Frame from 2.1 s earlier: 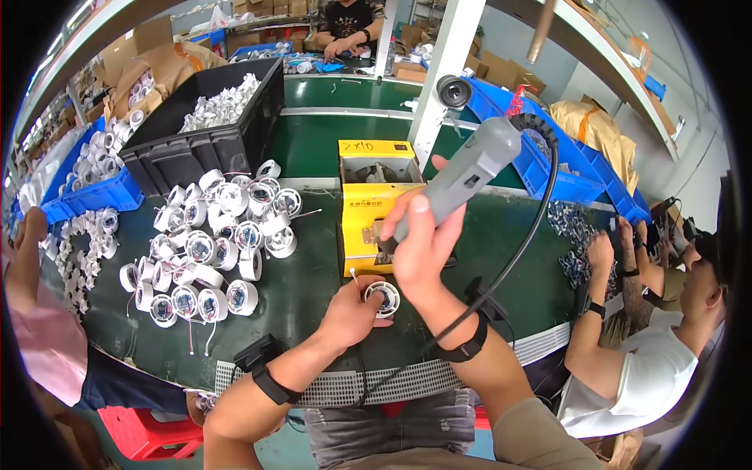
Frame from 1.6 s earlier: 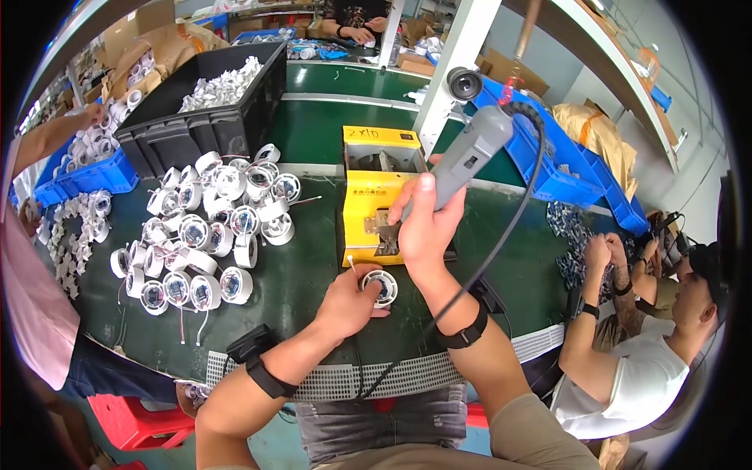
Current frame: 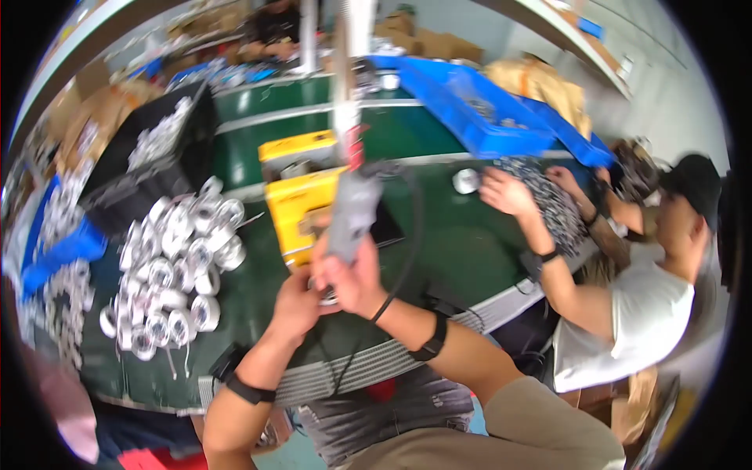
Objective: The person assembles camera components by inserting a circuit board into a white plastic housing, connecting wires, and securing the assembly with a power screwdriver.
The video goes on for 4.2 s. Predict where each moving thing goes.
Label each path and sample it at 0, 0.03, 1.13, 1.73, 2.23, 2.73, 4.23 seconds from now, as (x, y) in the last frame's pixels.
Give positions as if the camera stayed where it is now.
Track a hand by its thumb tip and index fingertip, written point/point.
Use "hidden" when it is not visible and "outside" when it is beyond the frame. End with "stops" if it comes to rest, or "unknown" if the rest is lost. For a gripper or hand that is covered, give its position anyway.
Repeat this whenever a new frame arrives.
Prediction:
grey power screwdriver: (351, 217) (348, 224) (241, 215) stops
white round housing with wired board: (466, 181) (466, 181) (456, 180) (375, 260) (370, 269) (328, 279) (348, 274)
left hand: (334, 279)/(336, 268) (330, 281)/(334, 269) (273, 284)/(269, 277) (316, 285)/(285, 242) (325, 295)/(289, 259) (290, 255)/(329, 254) (314, 266)/(332, 254)
right hand: (334, 252)/(334, 214) (326, 259)/(330, 216) (437, 189)/(445, 174) (328, 296)/(330, 261) (340, 268)/(329, 270) (350, 282)/(348, 285) (356, 280)/(344, 272)

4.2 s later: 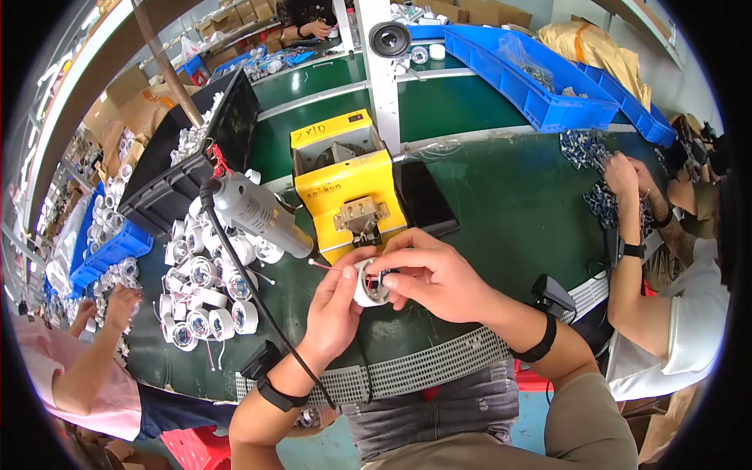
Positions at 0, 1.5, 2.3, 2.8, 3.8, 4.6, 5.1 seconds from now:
grey power screwdriver: (260, 214) (287, 176) (397, 127) (397, 185) (417, 191) (302, 218) (279, 230)
white round housing with wired board: (372, 283) hidden (381, 276) (377, 276) (346, 288) hidden hidden
left hand: (346, 266)/(370, 250) (368, 277)/(372, 255) (375, 270)/(385, 261) (373, 266)/(384, 259) (335, 278)/(344, 266) (296, 258)/(296, 252) (289, 255)/(288, 250)
right hand: (391, 281)/(378, 272) (283, 230)/(298, 173) (368, 148)/(370, 131) (373, 214)/(367, 186) (383, 240)/(375, 194) (318, 257)/(330, 212) (301, 267)/(310, 232)

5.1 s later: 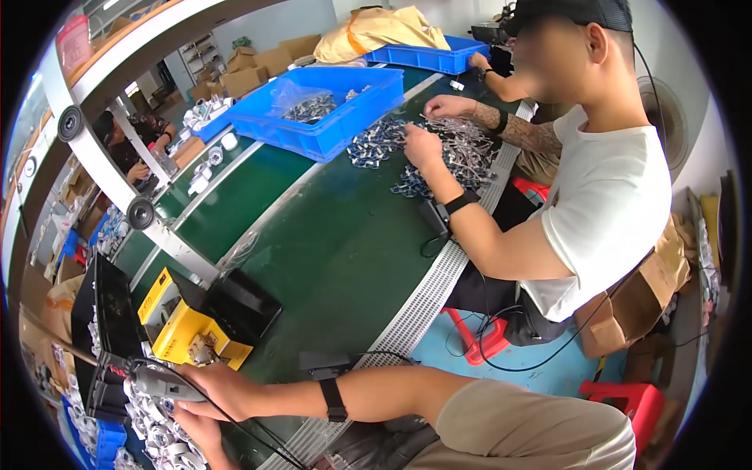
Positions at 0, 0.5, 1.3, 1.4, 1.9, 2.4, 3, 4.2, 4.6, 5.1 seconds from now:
grey power screwdriver: (167, 385) (168, 390) (173, 373) (172, 376) (173, 376) (167, 376) (163, 374) (184, 383) (177, 376) (166, 379)
left hand: (196, 393)/(195, 389) (195, 396)/(191, 389) (196, 387)/(199, 382) (197, 388)/(199, 384) (207, 407)/(188, 394) (206, 392)/(186, 383) (205, 404)/(195, 406) (227, 409)/(208, 403) (223, 410)/(208, 404) (209, 410)/(200, 412)
right hand: (190, 404)/(183, 377) (191, 410)/(185, 384) (191, 398)/(187, 374) (190, 398)/(183, 373) (185, 399)/(188, 378) (189, 406)/(185, 379) (195, 415)/(188, 380) (196, 409)/(183, 368) (195, 405)/(186, 374) (192, 413)/(191, 391)

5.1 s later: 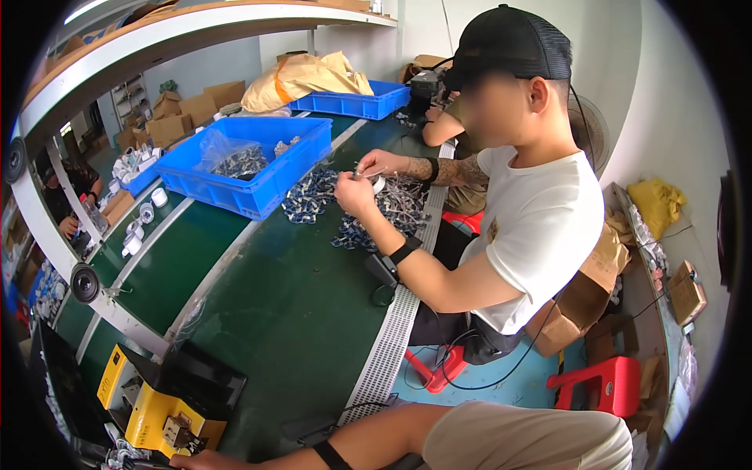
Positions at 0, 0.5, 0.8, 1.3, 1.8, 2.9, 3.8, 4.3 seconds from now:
grey power screwdriver: (147, 465) (149, 464) outside outside outside outside outside outside
white round housing with wired board: hidden hidden hidden hidden hidden (245, 269) (193, 445) outside
right hand: outside outside outside outside outside outside/(167, 460) (212, 445)/(176, 418) outside

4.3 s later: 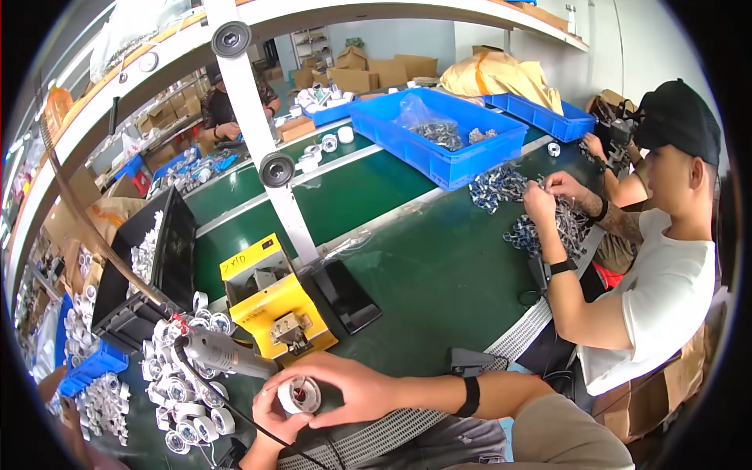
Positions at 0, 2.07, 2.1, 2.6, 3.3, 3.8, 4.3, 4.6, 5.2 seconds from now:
grey power screwdriver: (226, 354) (226, 354) (226, 354) (226, 354) (226, 354) (287, 280) (276, 276) (278, 275) (294, 322)
white round housing with wired board: (298, 395) (309, 394) (309, 395) (309, 395) (324, 394) (326, 386) (325, 385) stops
left hand: (318, 416)/(289, 373) (296, 394)/(305, 366) (298, 395)/(304, 365) (296, 397)/(301, 360) (323, 389)/(326, 371) (327, 386)/(331, 365) (325, 384)/(327, 362) stops
right hand: (313, 418)/(287, 380) (333, 395)/(327, 389) (331, 396)/(322, 390) (325, 399)/(317, 387) (274, 376)/(260, 331) (277, 289)/(286, 251) (270, 287)/(277, 262) (270, 286)/(275, 262) (289, 335)/(294, 304)

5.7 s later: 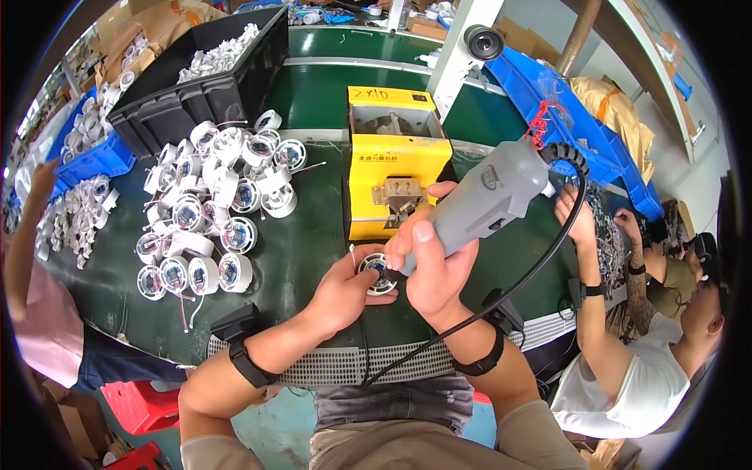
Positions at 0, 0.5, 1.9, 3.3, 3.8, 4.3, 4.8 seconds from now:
grey power screwdriver: (482, 202) (454, 208) (329, 154) (329, 154) (329, 154) (329, 154) (476, 125)
white round housing with wired board: hidden (539, 196) (405, 281) (394, 267) (398, 273) (382, 270) (374, 269)
left hand: (377, 271)/(389, 253) (372, 265)/(384, 252) (365, 283)/(369, 262) (365, 263)/(365, 221) (382, 276)/(386, 228) (382, 276)/(385, 240) (378, 266)/(383, 246)
right hand: (415, 223)/(427, 191) (392, 236)/(403, 202) (395, 282)/(381, 262) (408, 271)/(399, 266) (401, 275)/(406, 263) (393, 246)/(390, 233) (401, 157)/(430, 107)

